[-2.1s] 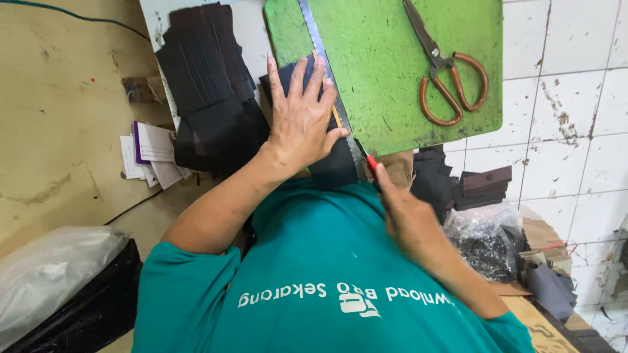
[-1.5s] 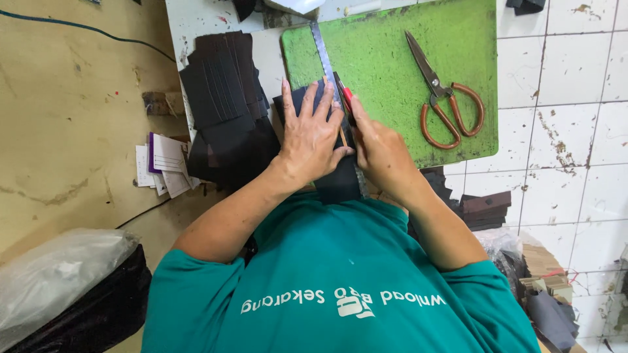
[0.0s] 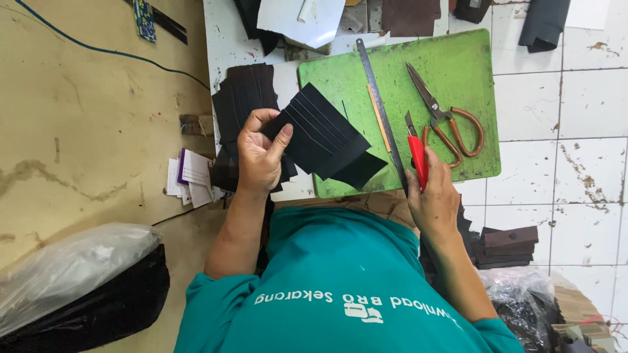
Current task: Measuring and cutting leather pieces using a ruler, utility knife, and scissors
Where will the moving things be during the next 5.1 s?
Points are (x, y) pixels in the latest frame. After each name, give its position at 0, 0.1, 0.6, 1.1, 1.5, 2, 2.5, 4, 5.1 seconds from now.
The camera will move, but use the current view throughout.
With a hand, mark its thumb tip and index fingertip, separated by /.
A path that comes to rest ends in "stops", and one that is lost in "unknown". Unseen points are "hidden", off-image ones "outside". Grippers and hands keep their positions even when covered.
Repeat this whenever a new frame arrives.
red utility knife: (416, 152) (413, 149) (406, 144) (406, 133) (390, 121) (378, 131) (380, 133) (399, 199) (420, 179)
metal ruler with orange strip: (382, 116) (381, 114) (378, 110) (372, 101) (360, 108) (360, 108) (360, 108) (360, 108) (375, 112)
black leather card-slot panel: (324, 137) (324, 136) (323, 135) (321, 138) (317, 137) outside outside hidden hidden
black leather card-slot panel: (243, 106) (243, 106) (243, 106) (243, 106) (243, 106) (243, 106) (243, 106) (253, 160) (323, 141)
left hand: (288, 123)/(276, 113) (286, 123)/(276, 115) (288, 126)/(275, 117) (292, 127)/(280, 117) (320, 143)/(303, 125) outside outside (247, 135)/(232, 115) (334, 105)/(328, 95)
right hand: (406, 172)/(427, 146) (405, 169)/(424, 143) (392, 162)/(408, 144) (390, 150)/(396, 143) (356, 137)/(367, 134) (356, 147)/(360, 143) (355, 150)/(362, 145) (389, 221)/(390, 207) (400, 196)/(424, 190)

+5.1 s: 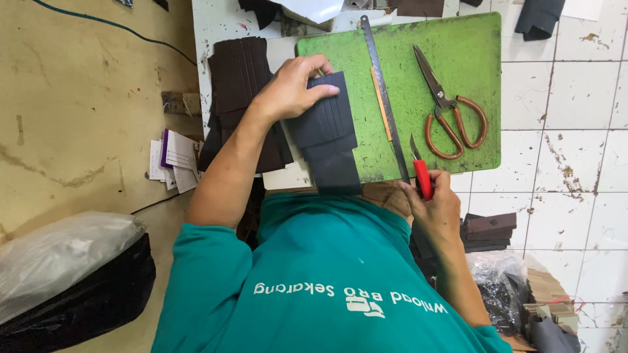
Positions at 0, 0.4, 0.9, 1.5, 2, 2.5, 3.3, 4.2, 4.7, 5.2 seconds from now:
red utility knife: (421, 172) (418, 170) (379, 188) (378, 191) (379, 191) (377, 190) (377, 190) (377, 189) (376, 189) (368, 190)
metal ruler with orange strip: (385, 101) (380, 92) (346, 97) (343, 100) (345, 102) (345, 99) (345, 99) (346, 97) stops
left hand: (337, 90)/(330, 79) (335, 140)/(323, 79) (339, 130)/(329, 95) (343, 144)/(340, 101) (345, 143)/(345, 99) (344, 145)/(344, 97) (343, 145)/(343, 97) (343, 144)/(342, 98) (343, 145)/(343, 100) (358, 153)/(344, 99)
right hand: (400, 188)/(424, 182) (394, 186)/(397, 165) (363, 194)/(369, 171) (365, 198)/(369, 179) (366, 198)/(370, 179) (365, 196)/(368, 175) (366, 197)/(367, 172) (365, 196)/(367, 176) (365, 196)/(368, 173) (372, 201)/(365, 174)

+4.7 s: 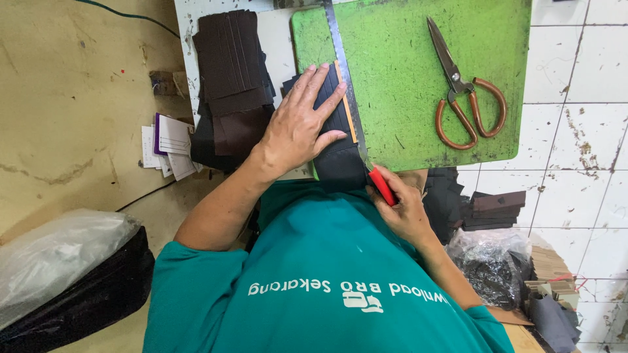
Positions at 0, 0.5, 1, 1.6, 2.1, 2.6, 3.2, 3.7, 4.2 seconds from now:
red utility knife: (380, 183) (373, 183) (374, 184) (401, 138) (361, 82) (369, 141) (370, 100) (365, 116) (390, 135)
metal ruler with orange strip: (346, 90) (348, 92) (349, 93) (351, 99) (348, 96) (347, 95) (349, 100) (347, 98) (349, 105)
left hand: (345, 136)/(345, 86) (362, 145)/(346, 84) (363, 143)/(348, 84) (358, 143)/(350, 96) stops
right hand: (368, 191)/(372, 166) (376, 195)/(369, 168) (373, 194)/(370, 168) (394, 161)/(407, 124) (367, 123)/(368, 83) (372, 181)/(378, 147) (376, 139)/(379, 100) (367, 155)/(363, 116) (391, 172)/(394, 133)

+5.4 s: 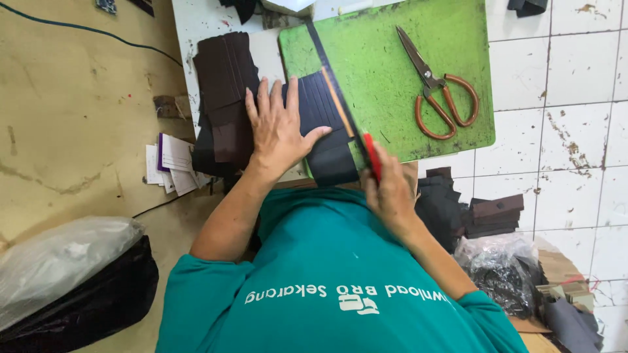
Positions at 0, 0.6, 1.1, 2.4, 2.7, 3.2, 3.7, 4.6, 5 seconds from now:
red utility knife: (371, 154) (403, 121) (396, 105) stops
metal ruler with orange strip: (341, 98) (377, 85) stops
scissors with brown handles: (433, 83) (433, 83) (433, 83) (370, 167) (363, 169) stops
black leather card-slot panel: (322, 123) (317, 120) (320, 120) (297, 88) (296, 88) stops
left hand: (332, 127)/(293, 78) (300, 104)/(270, 71) (304, 103)/(280, 77) (293, 96)/(269, 74) stops
right hand: (366, 173)/(376, 143) (400, 143)/(411, 121) (353, 128)/(352, 131) (367, 185)/(355, 170) (359, 185)/(349, 172) stops

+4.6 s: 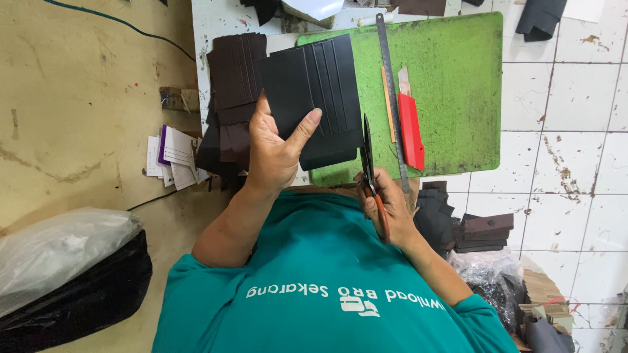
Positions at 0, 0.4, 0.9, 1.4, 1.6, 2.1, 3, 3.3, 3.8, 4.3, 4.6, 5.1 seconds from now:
red utility knife: (410, 123) (410, 123) (410, 123) (410, 123) (410, 123) (410, 123) (412, 117) (407, 113) (405, 107) (401, 117) (441, 158) (430, 183)
scissors with brown handles: (371, 180) (372, 180) (370, 184) (368, 182) (368, 182) (453, 118) (450, 104) stops
black leather card-slot panel: (313, 99) (312, 99) (311, 99) (311, 99) (310, 100) (317, 100) (281, 73) outside outside hidden hidden hidden
thin black leather strip: hidden hidden hidden hidden hidden hidden (354, 115) (354, 115) (354, 115) (354, 115) (354, 115) (359, 144)
left hand: (318, 106)/(294, 78) (317, 106)/(291, 78) (315, 106)/(289, 76) (315, 105)/(290, 78) (316, 104)/(291, 78) (318, 104)/(297, 80) (262, 67)/(243, 51) outside outside (346, 115)/(343, 79) (357, 174)/(375, 153) (354, 142)/(355, 138)
right hand: (369, 197)/(355, 183) (369, 197)/(357, 183) (366, 199)/(355, 183) (363, 197)/(356, 180) (360, 199)/(356, 184) (438, 141)/(460, 114) (394, 137)/(411, 118) (389, 133)/(409, 113) (394, 130)/(413, 112) (396, 135)/(413, 113) (418, 169)/(427, 153) (403, 184)/(416, 182)

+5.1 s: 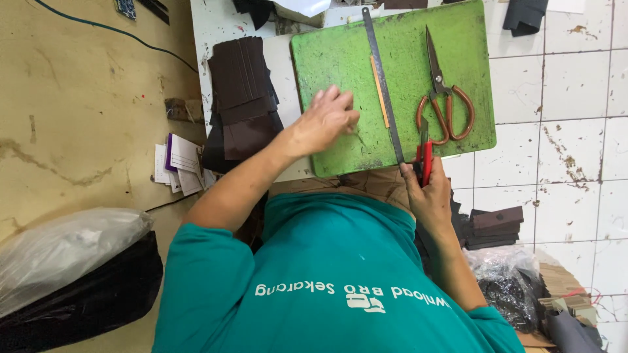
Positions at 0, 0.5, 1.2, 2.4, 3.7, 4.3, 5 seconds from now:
red utility knife: (425, 157) (417, 158) (410, 163) (373, 173) (360, 164) stops
metal ruler with orange strip: (383, 90) (380, 95) (377, 100) (347, 104) (338, 99) stops
brown leather card-slot panel: (243, 96) (243, 96) (245, 99) (325, 123) stops
left hand: (350, 131)/(351, 128) (357, 213)/(362, 201) (253, 96)/(220, 27) (338, 126)/(329, 90) (338, 126)/(336, 91) stops
right hand: (401, 167)/(413, 165) (395, 173)/(404, 167) (389, 179)/(397, 173) (361, 177)/(365, 156) (350, 175)/(355, 153) (353, 180)/(361, 156) (351, 180)/(359, 157)

